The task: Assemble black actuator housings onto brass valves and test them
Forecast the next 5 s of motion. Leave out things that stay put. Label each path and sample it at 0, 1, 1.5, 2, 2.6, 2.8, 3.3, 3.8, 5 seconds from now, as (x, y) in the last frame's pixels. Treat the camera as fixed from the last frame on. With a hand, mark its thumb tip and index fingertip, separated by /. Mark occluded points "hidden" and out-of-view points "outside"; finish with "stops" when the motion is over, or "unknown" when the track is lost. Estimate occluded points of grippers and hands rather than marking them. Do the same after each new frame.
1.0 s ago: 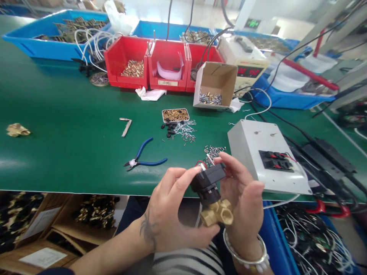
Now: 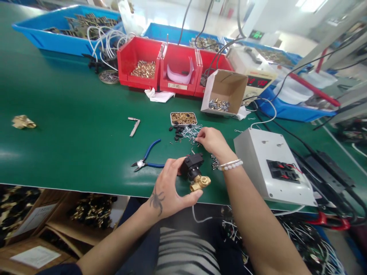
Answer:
brass valve with black actuator housing: (195, 173) (192, 172) (194, 174) (193, 175) (144, 174) (130, 175) (145, 174) (192, 174) (194, 175)
blue-handled cutting pliers: (148, 160) (148, 160) (148, 160) (148, 160) (158, 143) (161, 154) (174, 161) (332, 169) (232, 171)
small metal retaining clip: (197, 141) (203, 159) (193, 171) (190, 176) (130, 169) (114, 174) (137, 172) (191, 173) (192, 175)
left hand: (196, 188)/(189, 159) (195, 187)/(187, 157) (197, 190)/(189, 158) (198, 191)/(191, 159) (142, 195)/(132, 156) (122, 200)/(114, 157) (148, 191)/(132, 156) (196, 188)/(188, 158) (199, 192)/(191, 159)
right hand: (197, 139)/(197, 139) (206, 157)/(200, 157) (205, 167)/(197, 171) (202, 168)/(194, 177) (166, 163)/(157, 155) (156, 181)/(147, 171) (164, 161)/(171, 163) (269, 159)/(269, 149) (239, 171)/(226, 164)

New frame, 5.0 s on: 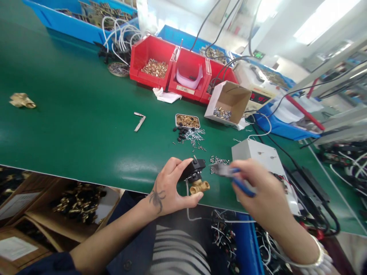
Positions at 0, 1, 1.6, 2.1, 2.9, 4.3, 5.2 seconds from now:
brass valve with black actuator housing: (196, 176) (200, 177) (199, 175) (199, 174) (202, 189) (213, 190) (210, 191)
blue-handled cutting pliers: (234, 176) (217, 184) (274, 181) (215, 182) (151, 152) (145, 153) (145, 153)
small metal retaining clip: (194, 176) hidden hidden hidden hidden (212, 196) (205, 192)
left hand: (199, 193)/(195, 161) (204, 190)/(196, 178) (203, 189)/(194, 177) (202, 190)/(194, 178) (204, 198)/(200, 177) (213, 177)/(204, 166) (225, 195)/(201, 166)
right hand: (240, 177)/(229, 169) (235, 186)/(222, 182) (250, 175)/(248, 169) (235, 187)/(222, 180) (147, 163)/(156, 146) (272, 148)/(271, 141) (258, 148)/(256, 148)

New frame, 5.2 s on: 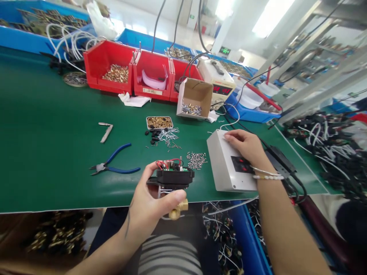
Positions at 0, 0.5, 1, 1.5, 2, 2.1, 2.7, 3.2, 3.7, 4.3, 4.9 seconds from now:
brass valve with black actuator housing: (175, 188) (179, 188) (175, 187) (174, 186) (173, 186) (173, 186) (173, 185) (173, 185) (172, 180) (172, 183) (172, 184)
small metal retaining clip: (170, 190) (178, 190) (174, 190) (173, 189) (173, 189) (172, 189) (172, 188) (171, 188) (171, 183) hidden hidden
left hand: (186, 189)/(168, 165) (168, 171)/(174, 164) (163, 170)/(170, 162) (160, 169)/(169, 163) (160, 170)/(168, 163) (160, 169)/(168, 162) (159, 167)/(169, 162) (157, 168)/(169, 165) (160, 166)/(163, 155) (156, 168)/(178, 172) (157, 167)/(178, 173)
right hand: (225, 136)/(224, 137) (228, 131)/(229, 140) (227, 130)/(229, 139) (229, 129)/(229, 139) (228, 128)/(229, 139) (227, 129)/(229, 139) (228, 128)/(229, 139) (228, 129)/(229, 140) (229, 128)/(229, 139) stops

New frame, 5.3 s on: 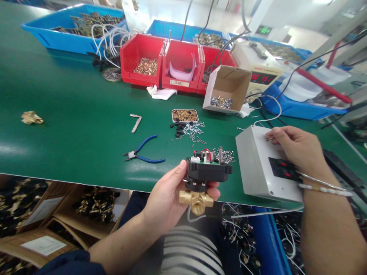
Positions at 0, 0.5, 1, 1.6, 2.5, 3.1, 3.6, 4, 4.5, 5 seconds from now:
brass valve with black actuator housing: (202, 181) (202, 181) (201, 179) (200, 178) (201, 178) (168, 189) (170, 191) (172, 191) (173, 190) (200, 172)
left hand: (185, 161)/(210, 170) (185, 161)/(210, 170) (183, 161)/(208, 169) (185, 160)/(207, 167) (185, 161)/(207, 167) (182, 156)/(194, 175) (178, 168)/(198, 179) (182, 169)/(200, 179) (183, 168)/(200, 177) (198, 166)/(185, 148)
right hand: (273, 130)/(268, 137) (268, 135)/(268, 137) (268, 136)/(268, 137) (267, 135)/(268, 137) (268, 136)/(268, 136) (263, 137)/(268, 135) (271, 133)/(268, 135) stops

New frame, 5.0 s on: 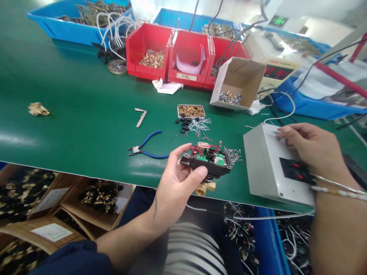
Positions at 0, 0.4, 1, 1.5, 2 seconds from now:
brass valve with black actuator housing: (207, 170) (209, 176) (212, 181) (215, 183) (216, 185)
small metal retaining clip: hidden (212, 181) (212, 183) (214, 186) (216, 189)
left hand: (206, 163)/(192, 144) (210, 166)/(203, 157) (210, 163)/(206, 159) (213, 165)/(209, 161) (212, 167)/(212, 161)
right hand: (283, 130)/(280, 133) (281, 128)/(280, 133) (281, 127)/(281, 137) (282, 128)/(280, 136) (278, 123)/(280, 136)

